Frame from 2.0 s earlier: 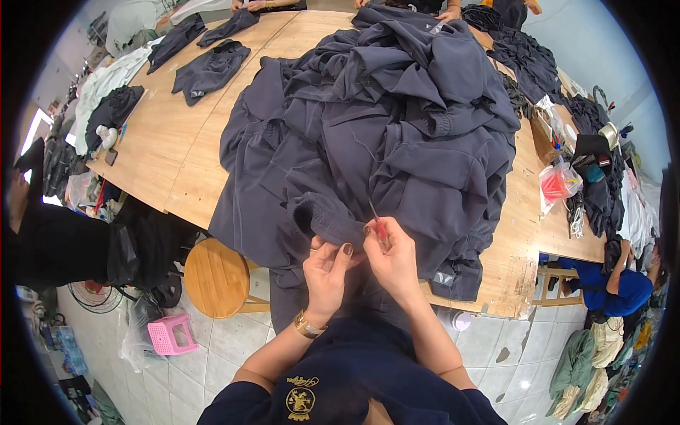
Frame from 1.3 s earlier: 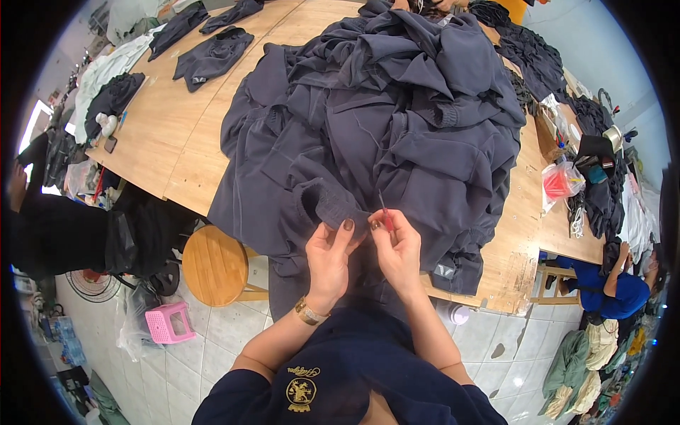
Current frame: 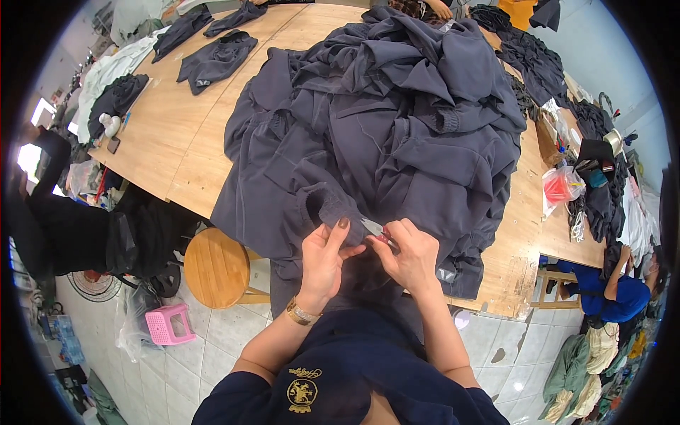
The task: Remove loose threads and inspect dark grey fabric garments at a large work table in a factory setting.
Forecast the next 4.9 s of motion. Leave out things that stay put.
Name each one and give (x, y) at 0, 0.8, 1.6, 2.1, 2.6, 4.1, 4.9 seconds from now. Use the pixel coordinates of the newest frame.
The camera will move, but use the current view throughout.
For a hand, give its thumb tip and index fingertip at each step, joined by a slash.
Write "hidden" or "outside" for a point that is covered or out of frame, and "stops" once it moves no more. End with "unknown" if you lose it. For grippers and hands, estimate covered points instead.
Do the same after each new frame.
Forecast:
red-handled thread snips: (379, 233) (378, 236) (380, 235) (377, 236) (376, 239) (391, 217) (407, 227)
left hand: (340, 221)/(352, 221) (340, 221)/(353, 221) (335, 218)/(353, 223) (336, 221)/(354, 222) (338, 219)/(351, 227) (354, 230)/(358, 236) (355, 229)/(354, 239)
right hand: (373, 239)/(388, 235) (368, 243)/(387, 240) (370, 242)/(388, 242) (370, 243)/(386, 241) (369, 247)/(383, 242) (376, 219)/(374, 225) (387, 227)/(393, 228)

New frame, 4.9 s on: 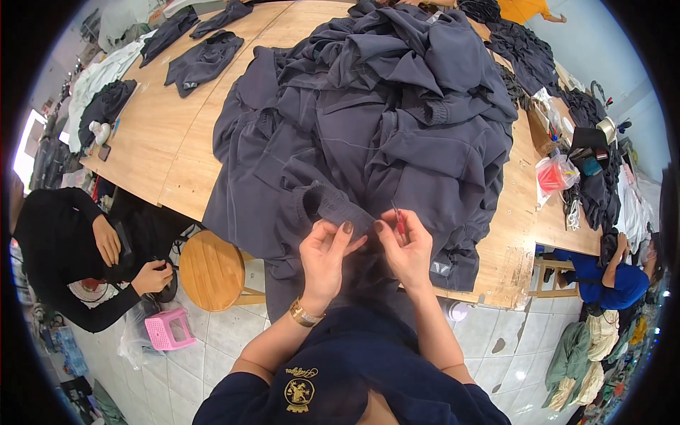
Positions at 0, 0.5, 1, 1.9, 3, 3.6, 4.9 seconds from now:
red-handled thread snips: (399, 222) (391, 225) (377, 229) (377, 227) (377, 229) (389, 210) (417, 226)
dark grey trousers with elastic cuffs: (340, 215) (341, 212) (337, 211) (333, 212) (332, 212) (339, 213) (363, 233)
left hand: (346, 226)/(346, 236) (334, 218)/(342, 229) (331, 218)/(341, 228) (341, 228)/(339, 236) (335, 225)/(341, 234) (330, 217)/(341, 226) (309, 202)/(293, 181)
right hand: (379, 223)/(386, 223) (375, 232)/(389, 228) (366, 236)/(385, 235) (366, 235)/(383, 234) (365, 235)/(385, 233) (372, 212)/(377, 211) (410, 228)/(409, 229)

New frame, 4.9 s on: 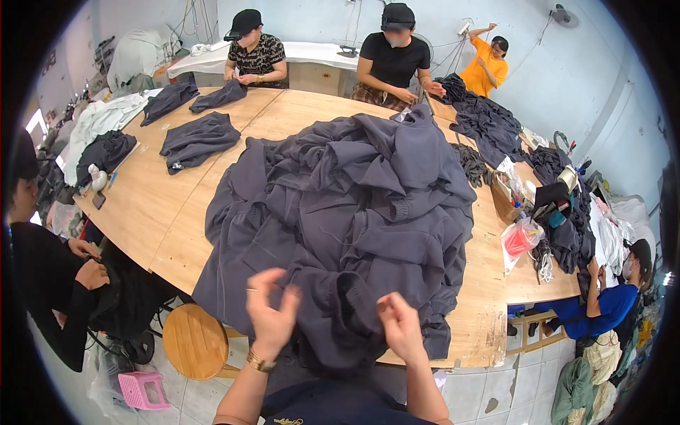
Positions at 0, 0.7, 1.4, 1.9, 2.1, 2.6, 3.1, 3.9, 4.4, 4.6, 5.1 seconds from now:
red-handled thread snips: (385, 308) (384, 284) (374, 288) (375, 287) (366, 292) (411, 283) (369, 289) (353, 269) (346, 285) (349, 295) (349, 307)
dark grey trousers with elastic cuffs: (338, 317) (311, 312) (329, 329) (318, 323) (325, 325) (335, 319) (296, 309) (314, 308) (308, 323) (309, 324) (311, 334)
left hand: (290, 291)/(277, 272) (247, 268)/(272, 263) (314, 298)/(310, 282) (270, 299)/(266, 316) (308, 337)/(287, 335) (285, 331)/(303, 317) (258, 280)/(275, 270) (315, 299)/(303, 269) (317, 305)/(315, 299) (316, 305)/(317, 301) (313, 319)/(319, 299)
right hand: (378, 310)/(377, 311) (370, 289)/(367, 297) (363, 290)/(358, 298) (363, 293)/(358, 296) (356, 295)/(350, 300) (402, 286)/(391, 285) (359, 287)/(353, 282) (326, 274)/(325, 276) (323, 295)/(329, 293) (325, 300)/(330, 305) (330, 314)/(332, 313)

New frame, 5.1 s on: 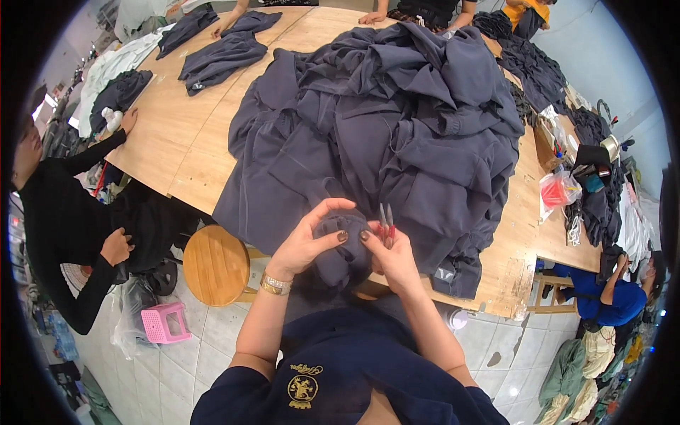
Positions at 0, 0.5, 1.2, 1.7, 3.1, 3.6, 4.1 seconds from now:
red-handled thread snips: (387, 225) (384, 214) (389, 218) (381, 234) stops
dark grey trousers with elastic cuffs: (342, 253) (346, 259) (348, 261) (344, 263) stops
left hand: (347, 235)/(355, 213) (355, 241)/(360, 218) (354, 249)/(358, 214) (355, 247)/(362, 229) (359, 249)/(364, 226) (360, 250)/(364, 227) (360, 247)/(357, 225)
right hand: (364, 231)/(366, 230) (363, 227)/(364, 227) (371, 228)/(371, 229) (375, 244)/(393, 239) stops

